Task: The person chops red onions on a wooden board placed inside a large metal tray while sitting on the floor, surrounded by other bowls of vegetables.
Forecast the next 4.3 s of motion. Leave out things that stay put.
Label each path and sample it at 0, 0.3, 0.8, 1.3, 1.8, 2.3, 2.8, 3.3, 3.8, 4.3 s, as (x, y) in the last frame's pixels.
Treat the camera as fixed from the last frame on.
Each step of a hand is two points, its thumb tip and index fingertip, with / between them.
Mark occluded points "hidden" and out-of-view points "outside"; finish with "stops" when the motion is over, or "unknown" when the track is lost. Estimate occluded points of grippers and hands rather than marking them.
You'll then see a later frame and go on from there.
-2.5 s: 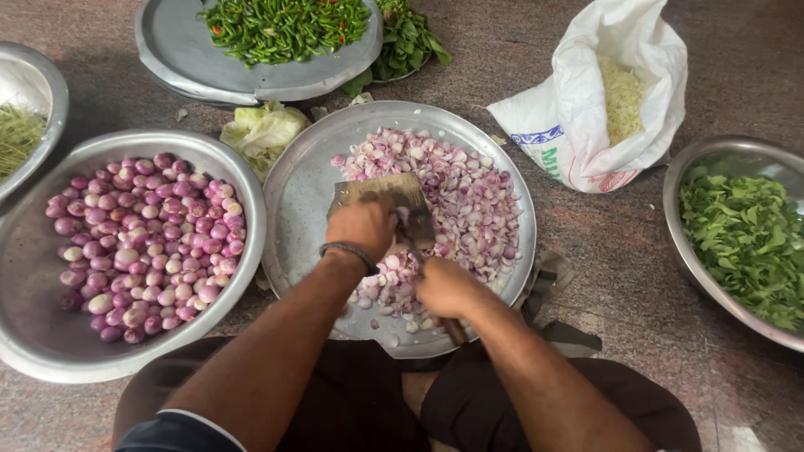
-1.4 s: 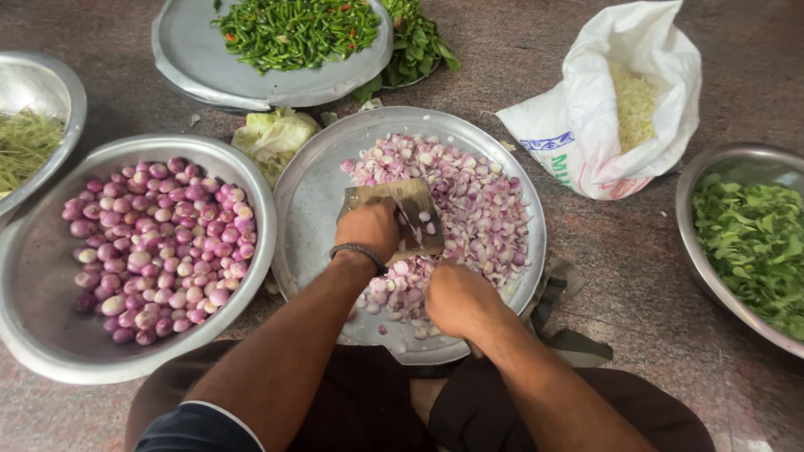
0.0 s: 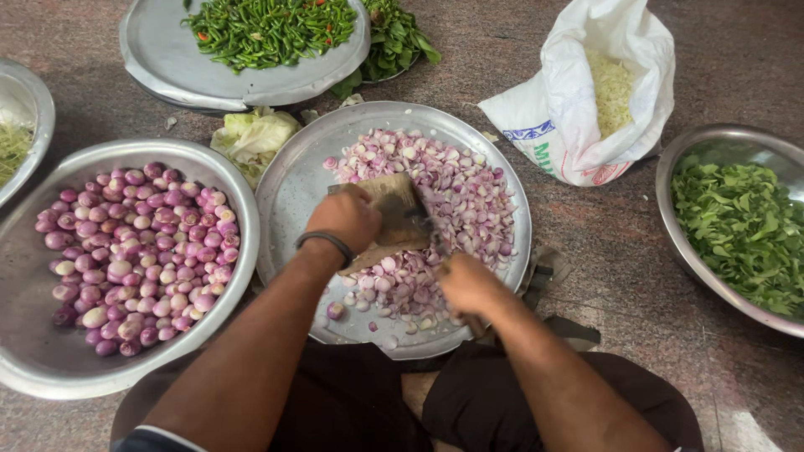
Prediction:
knife with wooden handle: (436, 242) (428, 245) (411, 246) (412, 247) (407, 250) (423, 247) (408, 251) (398, 250) (427, 239) (412, 252)
handful of peeled small red onions: hidden (389, 219) (386, 220) (386, 219) (387, 213) (396, 218) (385, 222) (346, 220) (383, 221) (381, 221)
left hand: (376, 204)/(367, 202) (392, 229)/(378, 217) (385, 219)/(380, 217) (383, 217)/(379, 215) (384, 217)/(382, 215) (389, 218)/(386, 214) (377, 218)/(378, 219) (346, 174)/(342, 203) (389, 228)/(382, 222) (383, 225)/(371, 224)
right hand: (438, 273)/(446, 285) (433, 280)/(449, 280) (427, 298)/(434, 291) (438, 301)/(447, 289) (421, 298)/(428, 286) (424, 283)/(437, 295) (424, 294)/(432, 292) (414, 292)/(430, 286) (436, 280)/(449, 279) (426, 298)/(441, 282)

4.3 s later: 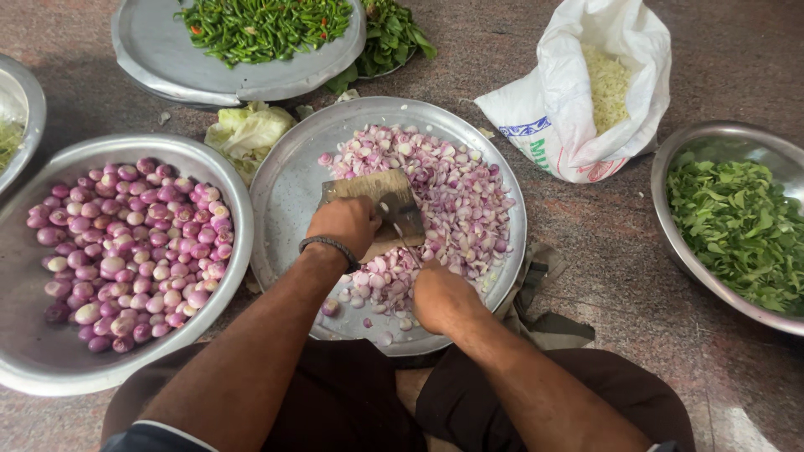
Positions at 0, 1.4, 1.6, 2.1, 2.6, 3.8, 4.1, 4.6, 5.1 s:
left hand: (377, 218)/(366, 217) (368, 214)/(366, 219) (376, 223)/(370, 220) (371, 222)/(367, 220) (350, 208)/(348, 214) (376, 221)/(359, 217) (384, 222)/(374, 206) (384, 214)/(372, 212) (380, 212)/(371, 208)
right hand: (421, 292)/(436, 276) (403, 288)/(414, 294) (412, 285)/(426, 290) (413, 293)/(422, 280) (406, 273)/(422, 280) (414, 284)/(427, 281) (414, 280)/(429, 277) (420, 289)/(432, 273) (412, 276)/(426, 275)

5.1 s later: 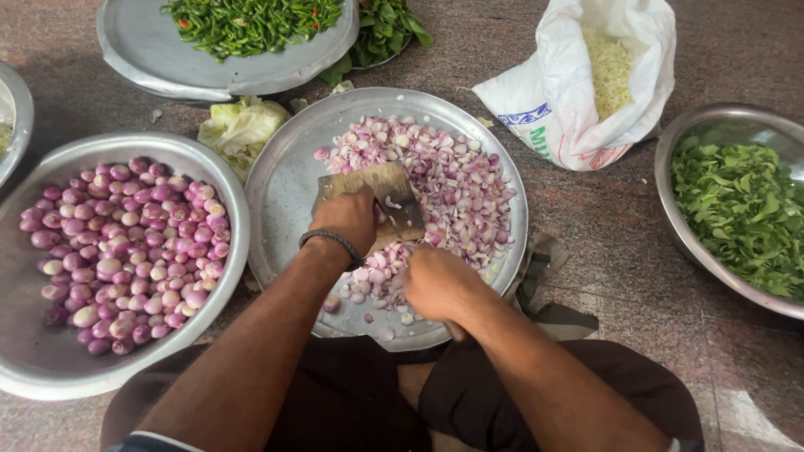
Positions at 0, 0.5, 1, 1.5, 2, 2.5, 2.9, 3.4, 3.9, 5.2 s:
knife with wooden handle: (398, 235) (393, 233) (391, 238) (393, 252) (400, 239) (393, 235) (393, 238) (389, 244) (388, 248) (410, 239)
left hand: (375, 211)/(365, 208) (367, 215)/(363, 210) (368, 216)/(365, 213) (376, 215)/(365, 215) (381, 219)/(370, 215) (369, 220)/(368, 219) (365, 220)/(366, 221) (364, 220)/(367, 220) (359, 221)/(361, 225) (377, 224)/(367, 217)
right hand: (409, 274)/(423, 274) (404, 275)/(416, 275) (405, 277)/(416, 274) (395, 272)/(402, 283) (415, 281)/(424, 268) (411, 288)/(417, 275) (415, 290)/(421, 284) (413, 294)/(421, 285) (404, 291)/(413, 295) (416, 282)/(433, 266)

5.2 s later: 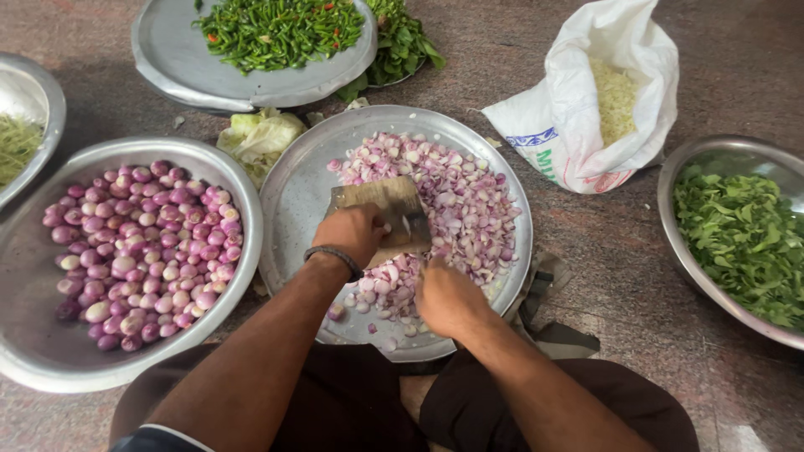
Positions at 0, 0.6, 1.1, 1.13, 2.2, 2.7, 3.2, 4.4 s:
knife with wooden handle: (416, 245) (398, 248) (398, 250) (398, 254) (411, 248) (422, 228) (409, 237) (412, 255)
left hand: (384, 229)/(374, 222) (375, 225)/(375, 226) (377, 231)/(374, 228) (377, 230)/(372, 227) (354, 198)/(349, 202) (381, 223)/(378, 213) (383, 226)/(382, 222) (383, 219)/(383, 220)
right hand: (420, 288)/(438, 273) (413, 298)/(424, 282) (410, 298)/(423, 295) (407, 298)/(420, 298) (420, 291)/(435, 285) (431, 269)/(446, 265) (422, 290)/(433, 274) (420, 297)/(430, 295)

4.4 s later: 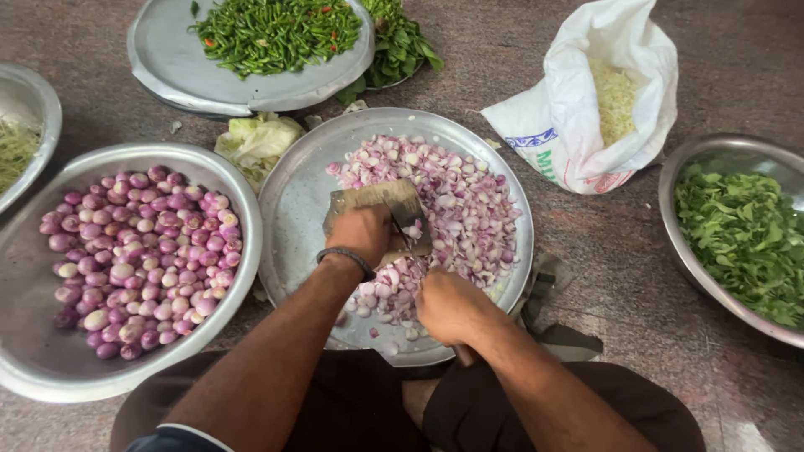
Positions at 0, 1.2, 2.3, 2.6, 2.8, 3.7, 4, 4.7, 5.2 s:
knife with wooden handle: (415, 257) (428, 243) (436, 254) (420, 270) (438, 258) (418, 265) (454, 224) (426, 244) (419, 250)
handful of peeled small red onions: (392, 231) (402, 231) (421, 232) hidden hidden hidden hidden hidden hidden
handful of peeled small red onions: hidden hidden hidden hidden (111, 231) (116, 280) (233, 205) (391, 222) (390, 226)
left hand: (385, 222)/(385, 223) (403, 231)/(401, 222) (415, 235)/(413, 232) (254, 188)/(236, 193) (166, 237)/(130, 226) (136, 270)/(122, 275) (248, 206)/(257, 190) (392, 221)/(386, 212) (388, 221)/(387, 223)
right hand: (423, 299)/(432, 297) (441, 289)/(458, 286) (442, 296)/(458, 294) (432, 297)/(446, 297) (438, 287)/(450, 293) (442, 288)/(449, 298) (462, 259)/(470, 266) (439, 293)/(447, 280) (439, 305)/(447, 285)

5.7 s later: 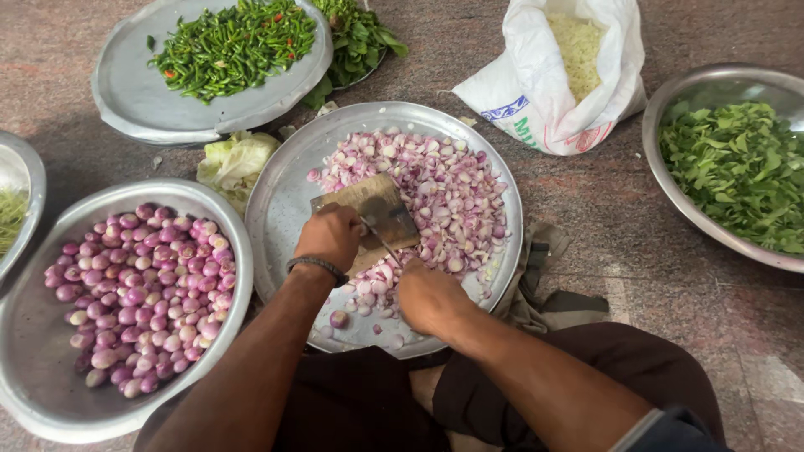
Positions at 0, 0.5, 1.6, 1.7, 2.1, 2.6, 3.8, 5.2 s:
right hand: (415, 301)/(421, 277) (407, 304)/(416, 279) (406, 288)/(419, 291) (418, 291)/(429, 288) (413, 302)/(420, 279) (404, 300)/(412, 280) (419, 282)/(436, 274) (421, 293)/(435, 285)

